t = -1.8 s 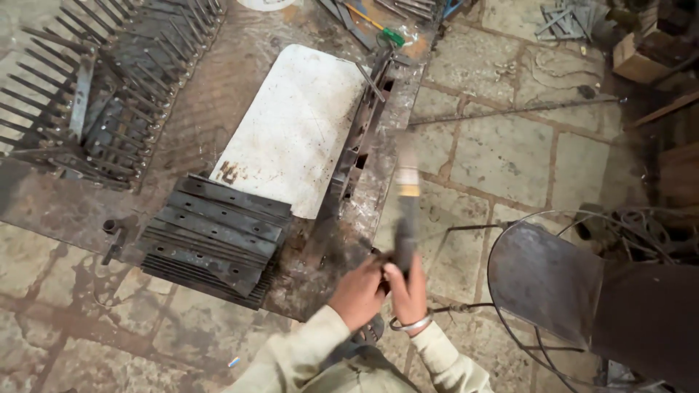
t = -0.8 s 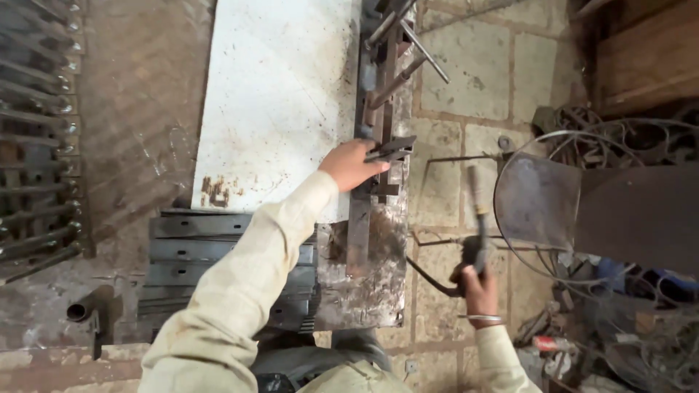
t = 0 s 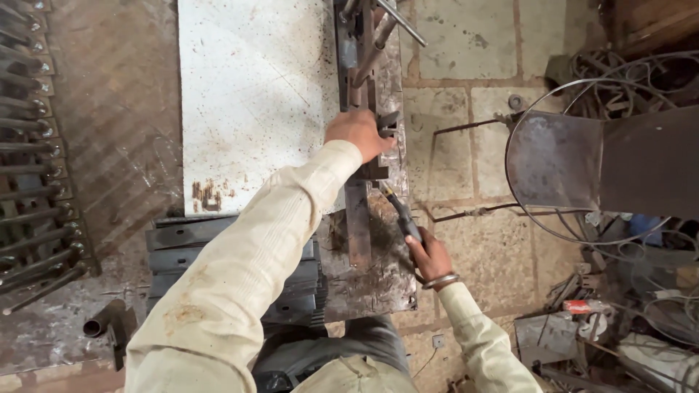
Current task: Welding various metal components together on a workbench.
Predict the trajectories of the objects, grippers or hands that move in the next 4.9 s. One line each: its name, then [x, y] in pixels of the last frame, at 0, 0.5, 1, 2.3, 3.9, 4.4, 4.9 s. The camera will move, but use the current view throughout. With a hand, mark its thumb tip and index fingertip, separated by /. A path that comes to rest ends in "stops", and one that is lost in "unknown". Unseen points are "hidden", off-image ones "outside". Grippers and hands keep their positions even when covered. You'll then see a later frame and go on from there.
black MIG welding torch with cable: [406, 222] [400, 207] [398, 206] [478, 257] [296, 205] [277, 228] [261, 246]
left hand: [393, 143]/[367, 131] [389, 140]/[366, 130] [388, 140]/[365, 129] [390, 143]/[367, 132] [319, 255]/[315, 266] unknown
right hand: [409, 237]/[411, 234] [400, 216]/[402, 218] [397, 213]/[402, 211] [484, 273]/[467, 263] unknown

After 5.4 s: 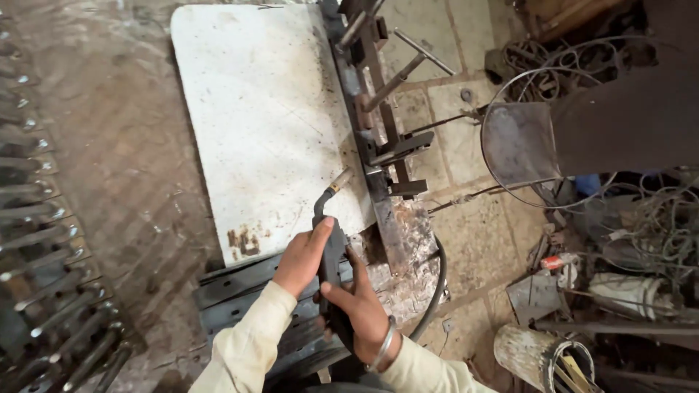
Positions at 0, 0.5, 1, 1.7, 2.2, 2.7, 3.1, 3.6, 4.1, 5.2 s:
black MIG welding torch with cable: [331, 242] [337, 210] [336, 210] [333, 212] [335, 211] [346, 222] [350, 220] [350, 217] [351, 217] [371, 221]
left hand: [329, 221]/[327, 252] [338, 199]/[339, 220] [339, 197]/[340, 219] [338, 198]/[337, 219] [338, 198]/[338, 215] [342, 210]/[347, 219] [351, 207]/[352, 221] [348, 202]/[353, 224] [350, 203]/[355, 222] [370, 212]/[376, 225]
right hand: [326, 287]/[345, 249] [330, 240]/[343, 220] [331, 237]/[342, 218] [332, 237]/[339, 221] [330, 238]/[342, 219] [343, 258]/[356, 234] [349, 252]/[359, 231] [351, 247]/[357, 229] [355, 246]/[360, 229] [390, 253]/[384, 232]

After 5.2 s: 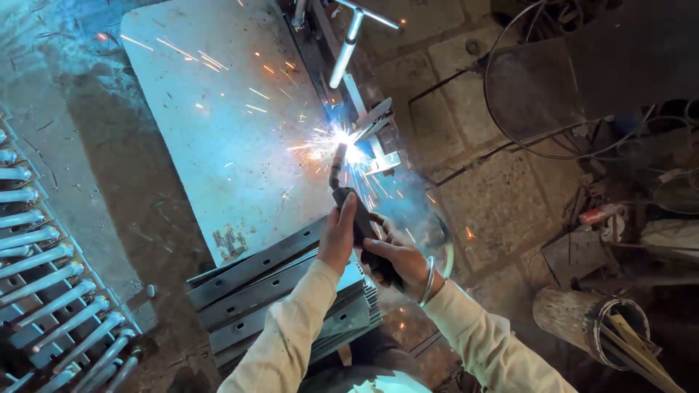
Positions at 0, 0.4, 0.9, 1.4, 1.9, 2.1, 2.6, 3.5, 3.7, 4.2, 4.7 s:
black MIG welding torch with cable: [351, 207] [360, 205] [363, 205] [365, 205] [367, 205] [368, 205] [369, 205] [371, 204] stops
left hand: [349, 198]/[361, 209] [360, 195]/[371, 206] [365, 196]/[375, 209] [367, 196]/[376, 202] [371, 196]/[380, 208] [372, 196]/[378, 209] [373, 198]/[382, 209] [376, 197]/[383, 207] [377, 196]/[384, 206] stops
right hand: [369, 240]/[366, 216] [383, 235]/[376, 212] [390, 236]/[381, 212] [395, 234]/[385, 210] [398, 236]/[386, 210] [400, 236]/[389, 209] [399, 235]/[388, 210] [402, 234]/[391, 210] stops

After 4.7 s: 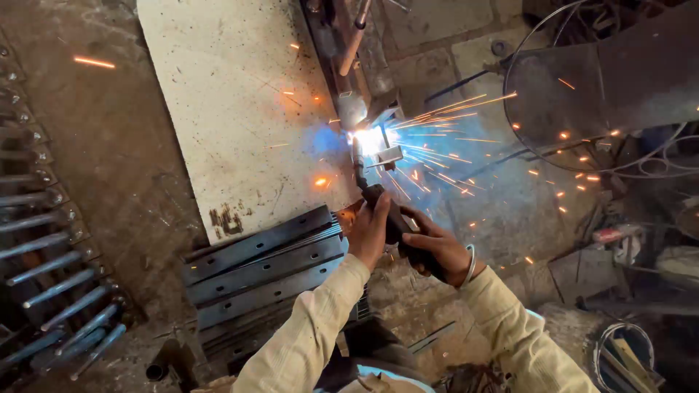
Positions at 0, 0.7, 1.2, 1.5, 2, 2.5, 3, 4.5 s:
black MIG welding torch with cable: [379, 201] [465, 232] [433, 186] [430, 175] [426, 171] [420, 174] [421, 174] [435, 177]
left hand: [385, 197]/[388, 202] [432, 251]/[424, 262] [421, 193]/[399, 195] [430, 178]/[414, 194] [427, 174]/[417, 197] [422, 176]/[417, 197] [420, 177]/[415, 196] [429, 200]/[420, 217]
right hand: [406, 237]/[399, 209] [465, 261]/[464, 237] [444, 200]/[437, 199] [436, 184]/[432, 189] [434, 178]/[427, 184] [429, 180]/[425, 187] [429, 180]/[430, 194] [445, 183]/[430, 179]

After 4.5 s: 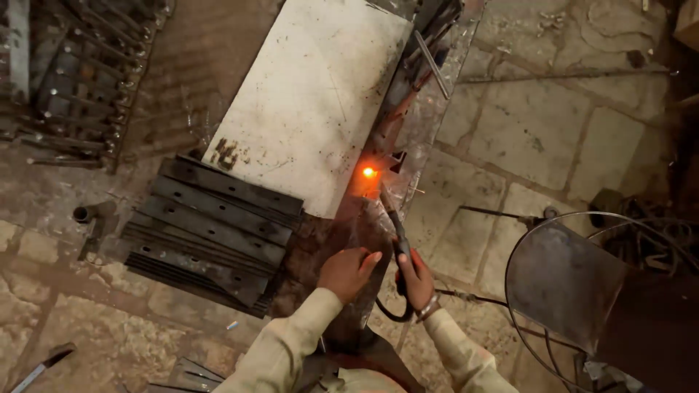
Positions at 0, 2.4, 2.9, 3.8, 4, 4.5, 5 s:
black MIG welding torch with cable: [401, 245] outside outside [368, 45] [371, 51] [369, 60] [369, 62]
left hand: [379, 255]/[364, 265] [406, 148]/[406, 167] [450, 52]/[459, 85] outside/[445, 14] outside/[443, 16] [439, 8]/[440, 28] [442, 13]/[442, 32]
right hand: [403, 254]/[397, 245] outside outside [378, 32]/[356, 34] [381, 40]/[357, 43] [381, 48]/[357, 49] [381, 50]/[353, 52]

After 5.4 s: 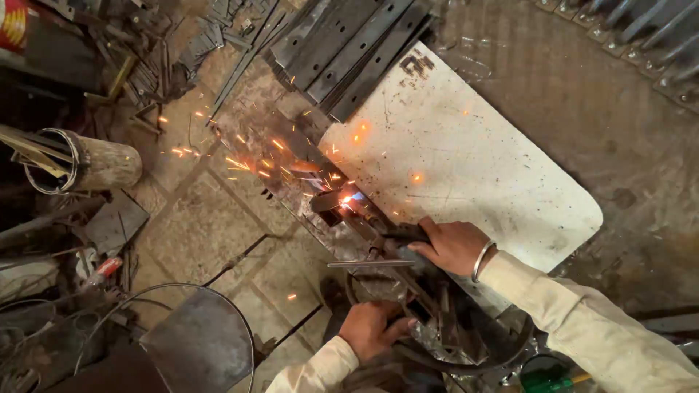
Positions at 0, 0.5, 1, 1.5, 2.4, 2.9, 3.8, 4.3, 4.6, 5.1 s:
black MIG welding torch with cable: [407, 233] [411, 234] [411, 234] [410, 233] [411, 232] [410, 231] [509, 222] [554, 287] [583, 328] outside
left hand: [412, 322]/[393, 325] [410, 324]/[394, 324] [410, 326]/[394, 325] [410, 328]/[392, 328] [407, 326]/[390, 327] [404, 326]/[393, 325] [374, 315]/[367, 314] [383, 356]/[386, 337] [360, 351]/[362, 337] [329, 292]/[336, 279]
right hand: [413, 248]/[429, 227] [416, 247]/[435, 232] [417, 247]/[435, 228] [417, 246]/[435, 227] [417, 246]/[436, 228] [416, 244]/[431, 225] [518, 243]/[509, 238] unknown

